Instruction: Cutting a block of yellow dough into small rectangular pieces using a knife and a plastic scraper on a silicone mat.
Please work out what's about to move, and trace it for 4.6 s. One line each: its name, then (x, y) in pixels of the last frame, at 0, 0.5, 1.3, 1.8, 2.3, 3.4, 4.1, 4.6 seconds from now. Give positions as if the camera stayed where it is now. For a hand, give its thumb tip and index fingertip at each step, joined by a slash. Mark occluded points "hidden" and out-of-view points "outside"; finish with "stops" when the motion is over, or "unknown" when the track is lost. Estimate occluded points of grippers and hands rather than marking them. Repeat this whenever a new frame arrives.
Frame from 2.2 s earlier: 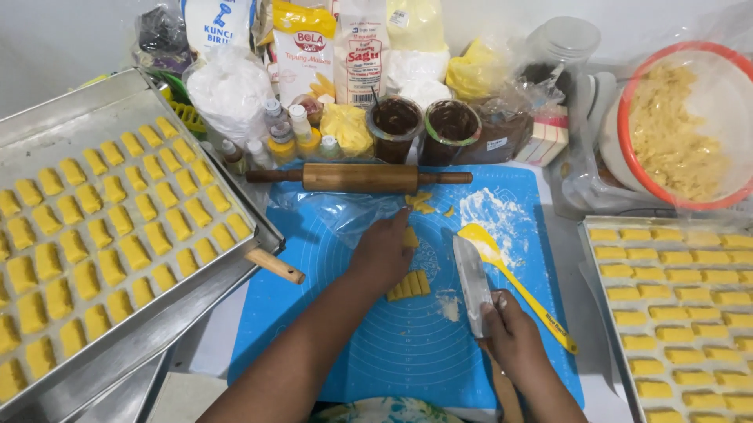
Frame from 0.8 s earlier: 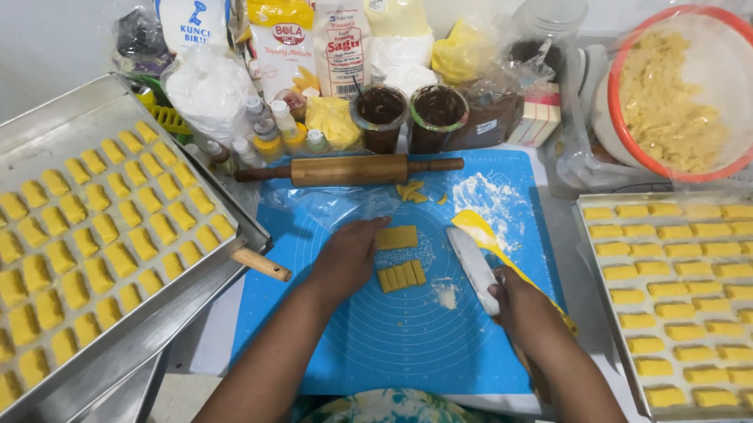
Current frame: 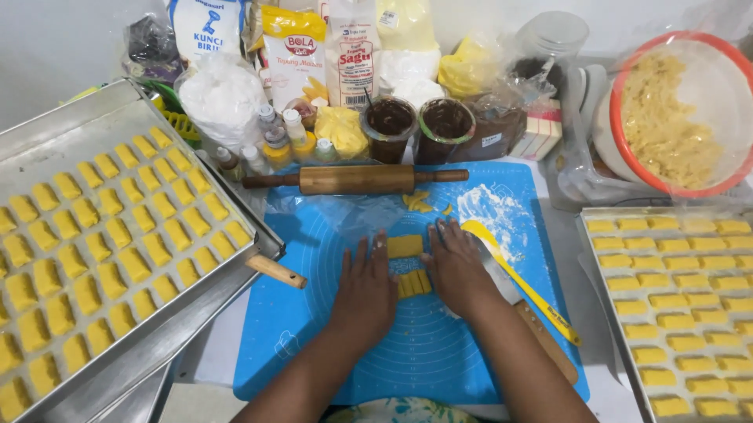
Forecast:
left hand: (392, 275)/(384, 235) (396, 271)/(372, 234) (390, 266)/(371, 230) (375, 262)/(375, 221) (368, 255)/(365, 221) stops
right hand: (423, 253)/(429, 232) (418, 258)/(421, 226) (428, 240)/(429, 220) (420, 252)/(409, 215) (405, 261)/(403, 232) (409, 253)/(410, 224) (409, 252)/(415, 222) (419, 260)/(429, 229)

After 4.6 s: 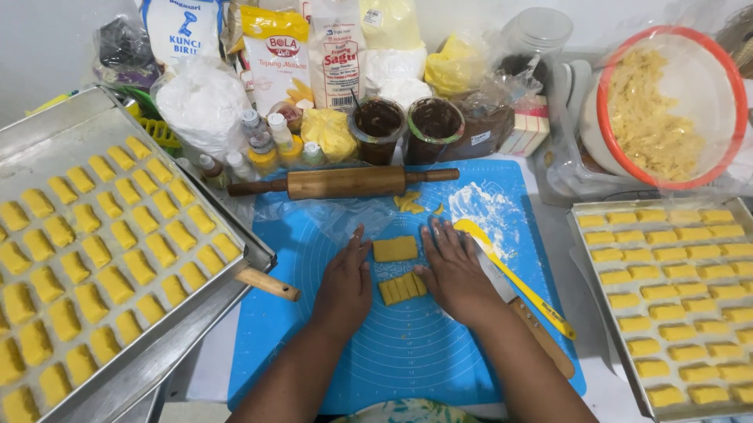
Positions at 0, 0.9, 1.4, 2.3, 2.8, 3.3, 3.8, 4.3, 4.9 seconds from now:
yellow plastic spatula: (507, 271) (507, 271) (507, 271) (507, 271) (518, 276) (527, 257) (492, 307) (488, 360) (468, 334)
left hand: (365, 262)/(358, 231) (362, 262)/(359, 230) (362, 263)/(359, 233) (371, 276)/(378, 245) (377, 283)/(382, 258) (376, 283)/(381, 256) (383, 283)/(393, 262) (402, 292)/(406, 260) (399, 289)/(401, 255)
right hand: (414, 263)/(422, 231) (420, 244)/(401, 234) (424, 245)/(401, 233) (515, 292)/(510, 270) (506, 308)/(522, 260) (511, 302)/(533, 256) (509, 329)/(503, 290) (508, 381)/(492, 348) (489, 358)/(473, 327)

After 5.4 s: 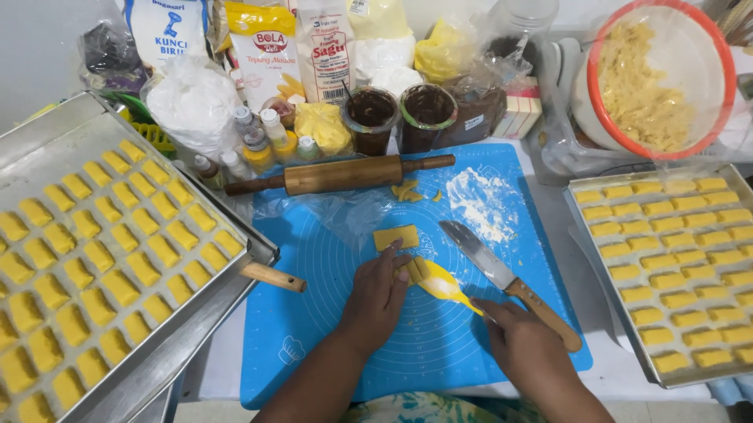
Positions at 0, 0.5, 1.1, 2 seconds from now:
yellow plastic spatula: (469, 304) (471, 308) (486, 301) (442, 274)
small cut piece of yellow dough: (420, 269) (422, 269) (440, 265) hidden
metal baking tray of dough pieces: (84, 255) (84, 255) (84, 255) (60, 279)
left hand: (404, 274)/(403, 242) (403, 274)/(403, 243) (397, 283)/(394, 254) outside
right hand: (489, 325)/(473, 299) (482, 321)/(472, 299) (496, 325)/(488, 297) (237, 232)/(234, 225)

